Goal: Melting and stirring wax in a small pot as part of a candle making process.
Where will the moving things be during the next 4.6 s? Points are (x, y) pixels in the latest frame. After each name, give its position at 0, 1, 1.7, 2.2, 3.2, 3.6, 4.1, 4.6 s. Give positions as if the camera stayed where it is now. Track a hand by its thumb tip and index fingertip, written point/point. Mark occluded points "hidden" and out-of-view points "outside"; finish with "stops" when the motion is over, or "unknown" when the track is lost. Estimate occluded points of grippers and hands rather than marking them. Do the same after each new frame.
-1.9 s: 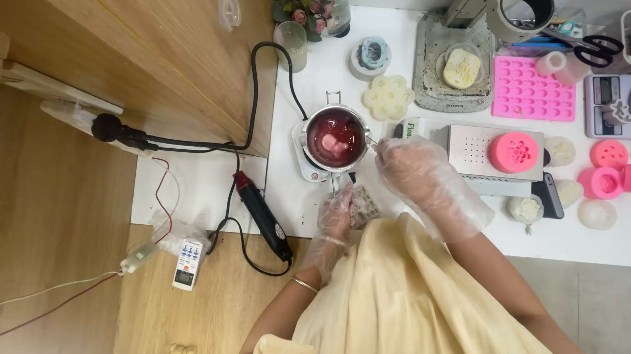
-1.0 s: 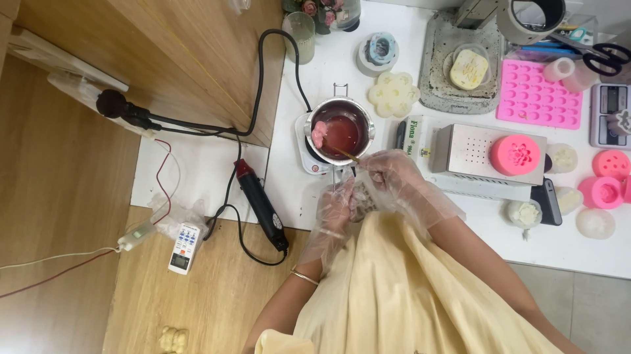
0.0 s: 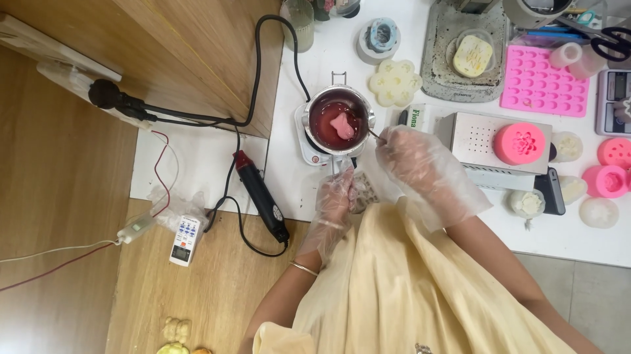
thin gold metal stirring spoon: (373, 134) (349, 142) (372, 125) (359, 135) (350, 142) (345, 140) (351, 129) (367, 122)
pink wax chunk: (342, 126) (319, 120) (338, 127) (327, 135) (317, 124) (320, 116) (326, 117) (333, 122)
right hand: (383, 145)/(386, 151) (370, 149)/(366, 151) (382, 140)/(391, 146) (377, 142)/(374, 139) (367, 146)/(361, 150) (365, 154)/(357, 153) (365, 146)/(361, 147) (377, 140)/(378, 134)

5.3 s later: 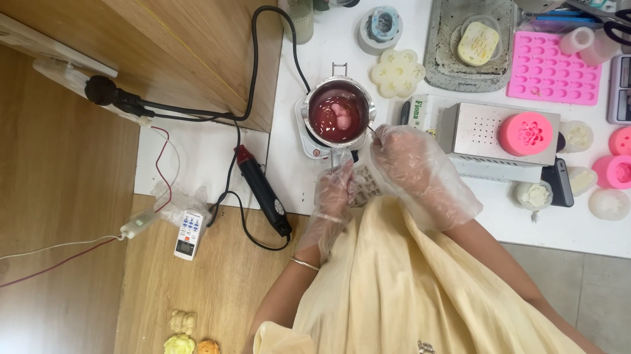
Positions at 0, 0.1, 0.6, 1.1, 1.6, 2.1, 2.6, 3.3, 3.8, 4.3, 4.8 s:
thin gold metal stirring spoon: (370, 129) (371, 127) (365, 135) (361, 132) (356, 141) (351, 138) (369, 131) (366, 130) (363, 136) (371, 137) (369, 133)
pink wax chunk: (341, 116) (343, 116) (340, 116) (339, 116) (337, 118) (338, 110) (339, 112) (329, 130) (329, 133) (334, 122) (333, 122)
left hand: (351, 164)/(353, 177) (352, 163)/(354, 177) (350, 162)/(352, 175) (351, 162)/(353, 177) (350, 162)/(353, 178) (348, 205)/(352, 161) (352, 164)/(353, 176) stops
right hand: (376, 145)/(382, 145) (378, 145)/(385, 146) (382, 149)/(386, 151) (404, 162)/(390, 148) (401, 173)/(401, 177) (388, 176)/(379, 172) (381, 151)/(375, 148) (385, 140)/(388, 136) (388, 150)/(385, 145) (392, 154)/(392, 145) (391, 154)/(389, 154)

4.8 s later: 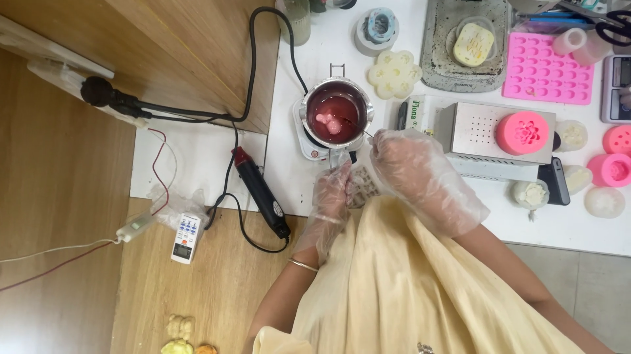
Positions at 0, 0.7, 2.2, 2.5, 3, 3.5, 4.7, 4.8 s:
thin gold metal stirring spoon: (366, 133) (347, 132) (355, 140) (360, 120) (355, 126) (352, 135) (356, 120) (359, 118)
pink wax chunk: (329, 123) (325, 126) (334, 118) (334, 99) (322, 122) (332, 122) (333, 100) (335, 100)
right hand: (388, 154)/(386, 153) (375, 145)/(372, 142) (374, 155)/(380, 152) (376, 125)/(381, 130) (369, 128)/(383, 130) (376, 139)/(379, 143) (374, 119)/(381, 125) (376, 118)/(388, 124)

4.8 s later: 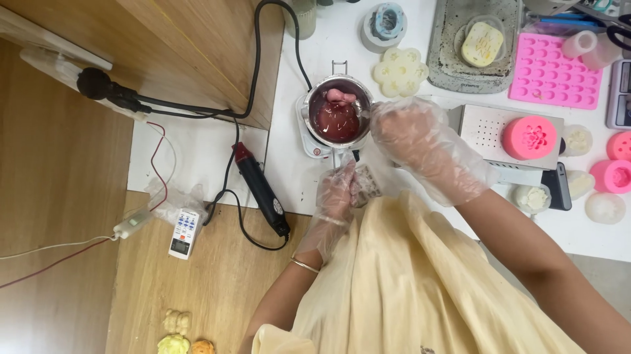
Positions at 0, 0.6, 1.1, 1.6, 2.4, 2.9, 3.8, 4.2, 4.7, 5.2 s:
thin gold metal stirring spoon: (364, 115) (371, 135) (368, 114) (369, 133) (368, 107) (374, 121) (372, 129) (373, 121) (370, 130) (369, 116)
pink wax chunk: (340, 96) (336, 122) (347, 103) (327, 134) (329, 114) (339, 125) (339, 134) (338, 114) (337, 126) (340, 99)
right hand: (382, 116)/(394, 123) (389, 140)/(398, 142) (390, 110)/(394, 118) (380, 139)/(390, 138) (389, 107)/(384, 104) (389, 127)/(398, 129) (380, 134)/(396, 137) (397, 132)/(403, 128) (379, 127)/(393, 134) (385, 118)/(395, 125)

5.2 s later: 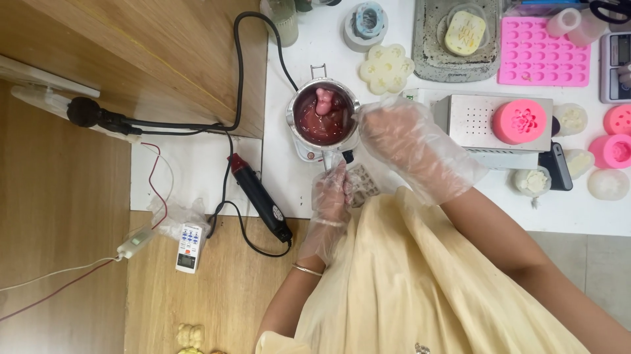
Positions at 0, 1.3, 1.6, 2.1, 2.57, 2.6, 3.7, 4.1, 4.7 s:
thin gold metal stirring spoon: (354, 116) (347, 123) (341, 136) (328, 135) (328, 135) (327, 133) (348, 118) (351, 125) (349, 130)
pink wax chunk: (323, 101) (306, 120) (303, 129) (303, 131) (315, 111) (315, 110) (324, 101) (320, 98) (319, 104)
right hand: (370, 116)/(380, 122) (364, 133)/(373, 134) (346, 144)/(360, 148) (352, 146)/(349, 148) (373, 149)/(353, 146) (370, 147)/(353, 146) (358, 136)/(372, 142) (357, 141)/(370, 143) (369, 148)/(371, 151)

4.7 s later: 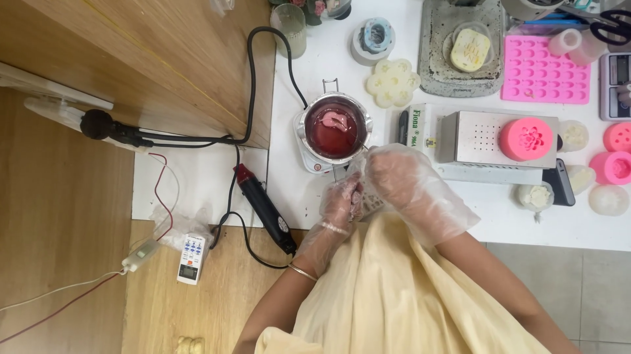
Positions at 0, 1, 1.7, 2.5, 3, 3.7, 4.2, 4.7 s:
thin gold metal stirring spoon: (364, 148) (333, 135) (357, 153) (351, 145) (342, 144) (338, 141) (361, 129) (362, 139)
pink wax chunk: (335, 121) (335, 130) (335, 137) (335, 125) (334, 126) (334, 125) (325, 123) (327, 121)
left hand: (357, 174)/(359, 189) (353, 179)/(359, 177) (355, 175)/(356, 189) (351, 176)/(357, 188) (353, 209)/(363, 194) (357, 217)/(363, 196) (353, 177)/(357, 183) (357, 180)/(356, 174)
right hand: (384, 166)/(386, 168) (373, 168)/(379, 160) (380, 180)/(380, 173) (366, 183)/(363, 181) (361, 187)/(360, 187) (355, 190)/(351, 185) (369, 147)/(387, 153) (377, 150)/(383, 153)

